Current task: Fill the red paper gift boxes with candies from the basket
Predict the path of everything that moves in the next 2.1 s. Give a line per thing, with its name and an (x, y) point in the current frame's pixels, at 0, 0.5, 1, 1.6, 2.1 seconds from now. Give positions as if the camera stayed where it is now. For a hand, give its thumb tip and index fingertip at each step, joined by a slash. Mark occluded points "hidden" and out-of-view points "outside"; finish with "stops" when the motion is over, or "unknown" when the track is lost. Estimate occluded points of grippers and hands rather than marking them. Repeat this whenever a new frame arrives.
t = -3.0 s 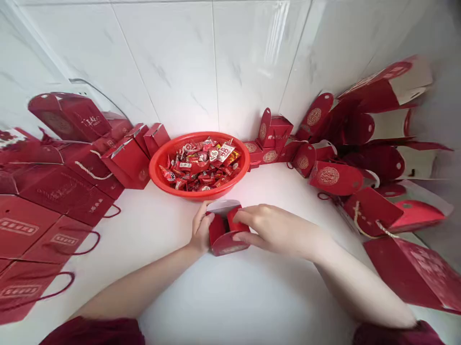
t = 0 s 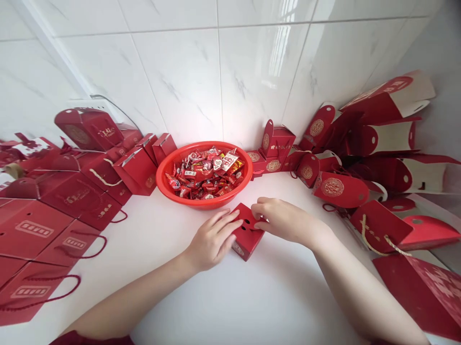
small red gift box: (245, 232) (227, 240) (31, 122) (69, 150) (71, 150)
left hand: (235, 242)/(245, 221) (219, 262)/(230, 228) (6, 115)/outside (65, 147)/(54, 132) (62, 150)/(59, 132)
right hand: (257, 221)/(262, 226) (274, 241)/(269, 237) (282, 220)/(278, 217) (278, 218)/(276, 216) (277, 218)/(275, 215)

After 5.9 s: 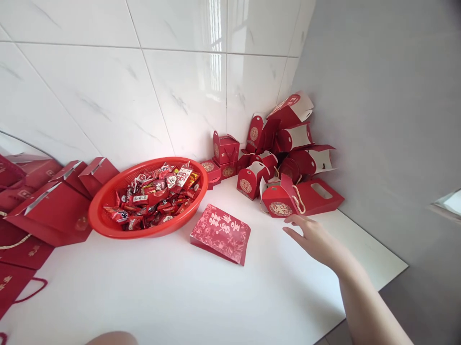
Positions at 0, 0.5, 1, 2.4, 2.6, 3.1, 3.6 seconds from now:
red floral-patterned paper gift box: (221, 234) (221, 234) (215, 240) (192, 265) (197, 267) stops
right hand: (289, 224)/(288, 225) (251, 254)/(243, 224) (245, 238)/(221, 226) (212, 241)/(206, 245) (203, 250)/(192, 246) (206, 241)/(197, 241) (202, 236)/(198, 241)

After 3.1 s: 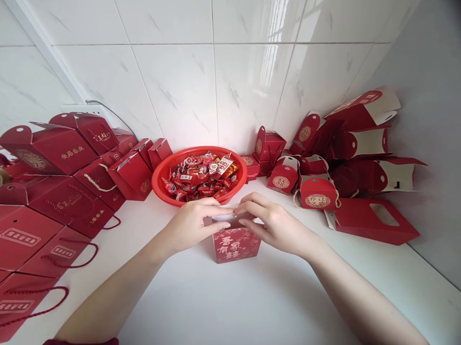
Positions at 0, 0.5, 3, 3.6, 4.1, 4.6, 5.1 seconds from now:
red floral-patterned paper gift box: (236, 241) (236, 239) (236, 230) (236, 230) (236, 230) (233, 224) (231, 229)
red wrapped candy: hidden hidden hidden (232, 185) (245, 200) hidden hidden
left hand: (228, 223)/(238, 210) (229, 219)/(235, 219) (197, 173)/(192, 171) (230, 196)/(234, 164) (184, 175)/(189, 167) (185, 198)/(189, 193) (208, 178)/(211, 177)
right hand: (246, 221)/(237, 218) (241, 216)/(237, 219) (292, 259)/(271, 260) (232, 195)/(230, 178) (253, 203)/(245, 200) (243, 205)/(235, 209) (241, 185)/(239, 190)

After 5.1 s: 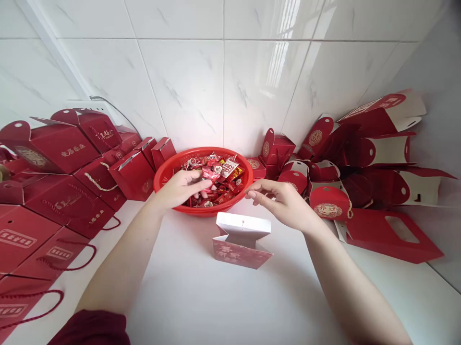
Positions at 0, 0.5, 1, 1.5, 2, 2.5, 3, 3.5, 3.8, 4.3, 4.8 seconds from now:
red and black wrapped candy: (210, 176) (234, 196) (232, 195) (236, 194) (247, 210) (244, 219) hidden hidden hidden hidden hidden
red candy with white label: hidden hidden hidden hidden hidden hidden hidden hidden hidden (219, 168) (245, 185)
left hand: (213, 183)/(216, 181) (224, 193)/(246, 182) (229, 195)/(226, 193) (226, 198)/(226, 195) (186, 171)/(186, 172) (180, 175)/(180, 176) (187, 183)/(190, 176) (197, 191)/(194, 183) (194, 191)/(191, 177) (219, 172)/(219, 155) (244, 186)/(245, 181)
right hand: (250, 193)/(247, 198) (230, 203)/(229, 191) (236, 197)/(233, 197) (247, 187)/(241, 188) (253, 196)/(249, 199) (247, 211)/(241, 211) (241, 228)/(234, 234) (243, 232)/(244, 240) (244, 231)/(248, 241) (254, 197)/(245, 193) (253, 192)/(249, 182)

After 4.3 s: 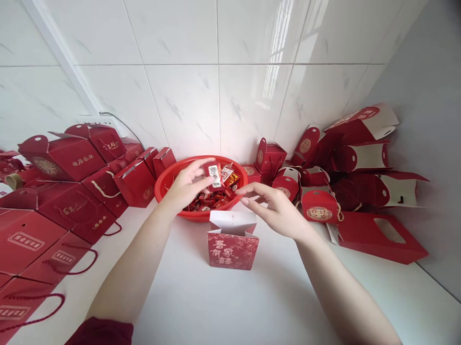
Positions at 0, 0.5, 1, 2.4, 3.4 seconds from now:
red floral-patterned paper gift box: (233, 245) (233, 245) (233, 245) (233, 241) (239, 231)
red candy with white label: (215, 175) (236, 190) (241, 194) hidden hidden
left hand: (214, 179)/(214, 163) (235, 190)/(237, 186) (234, 199)/(239, 194) (227, 219)/(230, 222) (236, 215)/(224, 226)
right hand: (243, 200)/(236, 197) (243, 195)/(240, 187) (246, 201)/(238, 186) (251, 223)/(236, 217) (246, 213)/(249, 223)

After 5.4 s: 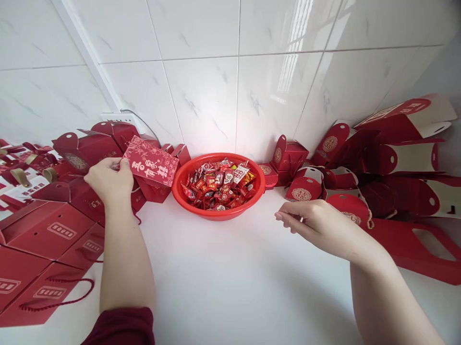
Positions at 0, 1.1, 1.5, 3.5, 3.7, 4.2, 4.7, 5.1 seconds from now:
red floral-patterned paper gift box: (151, 163) (166, 175) (167, 174) hidden (167, 183) (168, 176) stops
left hand: (126, 163)/(124, 161) (169, 179)/(161, 181) (168, 179)/(161, 179) unknown
right hand: (282, 215)/(283, 225) (278, 213)/(291, 226) (278, 213)/(289, 226) (274, 216)/(282, 228) (274, 216)/(283, 228) (278, 215)/(283, 225) (350, 187)/(340, 192) (357, 179)/(364, 185)

